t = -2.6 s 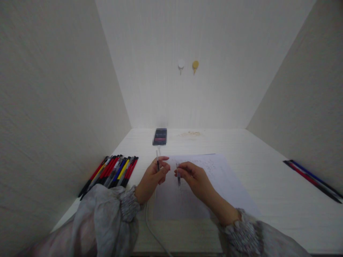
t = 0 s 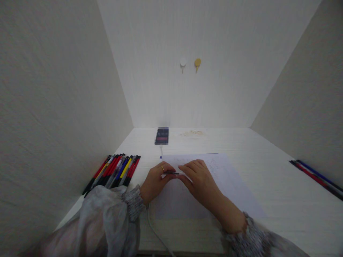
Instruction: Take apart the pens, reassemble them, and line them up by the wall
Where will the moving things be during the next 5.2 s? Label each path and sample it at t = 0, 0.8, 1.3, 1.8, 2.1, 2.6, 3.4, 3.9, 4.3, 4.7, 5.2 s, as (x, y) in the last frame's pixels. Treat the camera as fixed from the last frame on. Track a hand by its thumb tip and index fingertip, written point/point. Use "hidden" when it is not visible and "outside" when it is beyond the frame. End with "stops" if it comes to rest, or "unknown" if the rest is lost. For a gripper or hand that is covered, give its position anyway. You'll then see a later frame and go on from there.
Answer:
gray pen front section with refill: (169, 173) (171, 171) (174, 159) (175, 162) (178, 165) (176, 162) (176, 162) (176, 164) (176, 164) (176, 164) (179, 167)
clear pen barrel: (181, 173) (187, 168) (196, 162) (195, 163) (198, 164) (198, 161) (194, 158) (196, 164) (195, 164) (196, 164) (197, 167)
left hand: (176, 175)/(176, 173) (175, 175)/(173, 163) (162, 157)/(167, 162) (166, 161)/(167, 166) (170, 167)/(170, 164) (168, 164)/(168, 162) (170, 165)/(168, 163) (170, 165)/(169, 164) (169, 164)/(168, 164) (169, 165)/(169, 164) (171, 168)/(170, 166)
right hand: (181, 176)/(178, 169) (191, 168)/(189, 168) (202, 163)/(202, 162) (202, 163)/(201, 162) (205, 159)/(200, 162) (201, 163)/(202, 160) (203, 163)/(201, 159) (203, 162)/(203, 170) (200, 164)/(198, 167) (198, 167)/(197, 163) (201, 162)/(202, 175)

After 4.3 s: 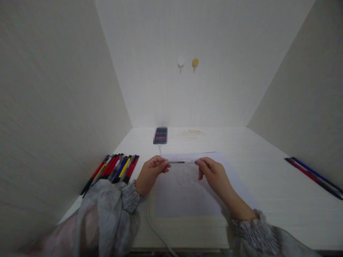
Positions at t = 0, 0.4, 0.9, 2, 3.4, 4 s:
gray pen front section with refill: (174, 162) (174, 162) (177, 165) (212, 179) (183, 166) (188, 173)
clear pen barrel: (192, 162) (194, 162) (194, 165) (232, 164) (199, 163) (202, 165)
left hand: (167, 163)/(166, 162) (167, 163)/(167, 162) (169, 166)/(168, 165) (174, 173)/(174, 168) (174, 175)/(176, 174) (174, 176)/(175, 174)
right hand: (197, 162)/(195, 164) (195, 164)/(195, 160) (198, 160)/(199, 172) (237, 155)/(232, 154) (187, 165)/(185, 166) (191, 168)/(190, 172)

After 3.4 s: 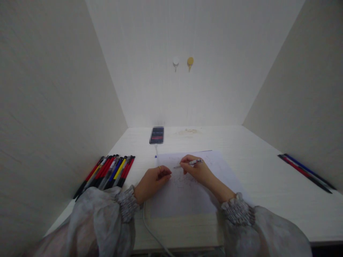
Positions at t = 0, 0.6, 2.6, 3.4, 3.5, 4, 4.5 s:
gray pen front section with refill: (180, 166) (184, 173) hidden hidden hidden hidden hidden
red pen barrel: (129, 166) (129, 166) (129, 166) (129, 166) (129, 166) (129, 166) (138, 167)
black pen grip section: (121, 183) (121, 183) (121, 183) (121, 183) (121, 183) (121, 183) (129, 187)
left hand: (170, 176)/(172, 175) (170, 176)/(172, 175) (172, 176)/(171, 174) (171, 176)/(172, 175) (172, 176)/(172, 175) (170, 175)/(173, 175) (136, 163)/(137, 164)
right hand: (183, 165)/(181, 166) (187, 167)/(186, 171) unknown

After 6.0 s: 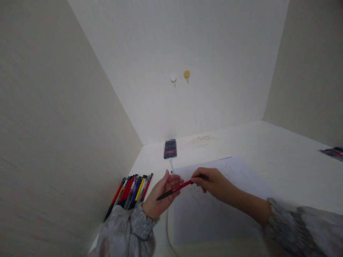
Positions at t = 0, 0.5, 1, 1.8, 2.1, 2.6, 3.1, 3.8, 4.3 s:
red pen barrel: (186, 183) (190, 179) (190, 183) (196, 181) (196, 179) (196, 182) (202, 176) (232, 171) (238, 163)
black pen grip section: (165, 196) (171, 172) (174, 176) (178, 178) stops
left hand: (172, 173)/(179, 178) (169, 173)/(171, 169) (168, 177)/(169, 174) (174, 178)/(174, 175) (175, 178)/(175, 175) (175, 179)/(176, 176) (171, 178)/(173, 175) stops
right hand: (194, 179)/(194, 183) (202, 177)/(205, 188) (201, 187)/(201, 193) (204, 175)/(205, 184) (205, 172)/(202, 181) (205, 179)/(207, 184) (210, 177)/(210, 176) (236, 167)/(235, 168) (240, 161)/(240, 163)

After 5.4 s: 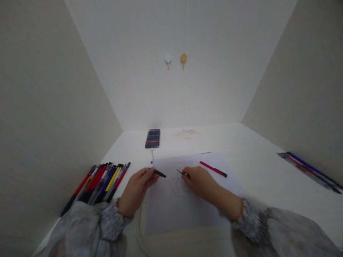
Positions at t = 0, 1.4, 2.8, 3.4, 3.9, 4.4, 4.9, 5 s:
red pen barrel: (213, 169) (213, 169) (213, 169) (213, 169) (213, 169) (201, 165) (209, 168) (209, 169)
black pen grip section: (159, 173) (182, 177) (179, 178) (171, 185) (166, 179) stops
thin black ink refill: (183, 174) hidden hidden hidden (192, 179) stops
left hand: (155, 170)/(158, 171) (172, 210)/(182, 192) (167, 196)/(173, 182) (165, 193)/(169, 178) (166, 194)/(174, 187) (166, 192)/(173, 182) (165, 192)/(171, 181) (164, 191)/(170, 181)
right hand: (184, 175)/(182, 175) (189, 172)/(190, 170) (178, 180)/(184, 174) (175, 183)/(173, 177) (195, 183)/(196, 184) (203, 167)/(199, 164) (213, 168)/(209, 166) (215, 167)/(214, 166)

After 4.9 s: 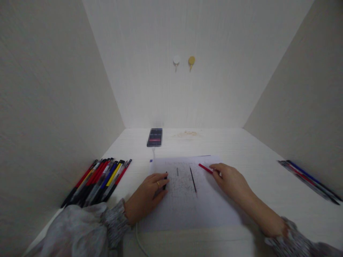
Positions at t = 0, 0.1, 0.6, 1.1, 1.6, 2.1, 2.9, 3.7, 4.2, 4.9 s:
red pen barrel: (210, 171) (210, 171) (216, 177) stops
thin black ink refill: (193, 180) (193, 180) (193, 180) (193, 180) (193, 180) (193, 180) (186, 168) (178, 164) (171, 174) (168, 186)
small metal pen spring: (177, 172) (177, 172) (177, 172) (177, 172) (177, 172) (177, 172) (177, 172) (170, 174) (151, 183) (153, 177)
left hand: (165, 190)/(172, 181) (164, 189)/(171, 180) (164, 187)/(168, 179) (161, 180)/(164, 179) (161, 179)/(164, 178) (162, 178)/(163, 179) (162, 179)/(163, 181) (162, 177)/(163, 180) (161, 174)/(161, 176) (157, 170)/(157, 171)
right hand: (214, 171)/(209, 169) (216, 170)/(214, 169) (218, 181)/(223, 185) (240, 161)/(244, 172) (237, 165)/(242, 175) (209, 173)/(209, 178) (192, 173)/(190, 172) (180, 172)/(179, 173) (166, 186)/(166, 187) (172, 193)/(175, 211)

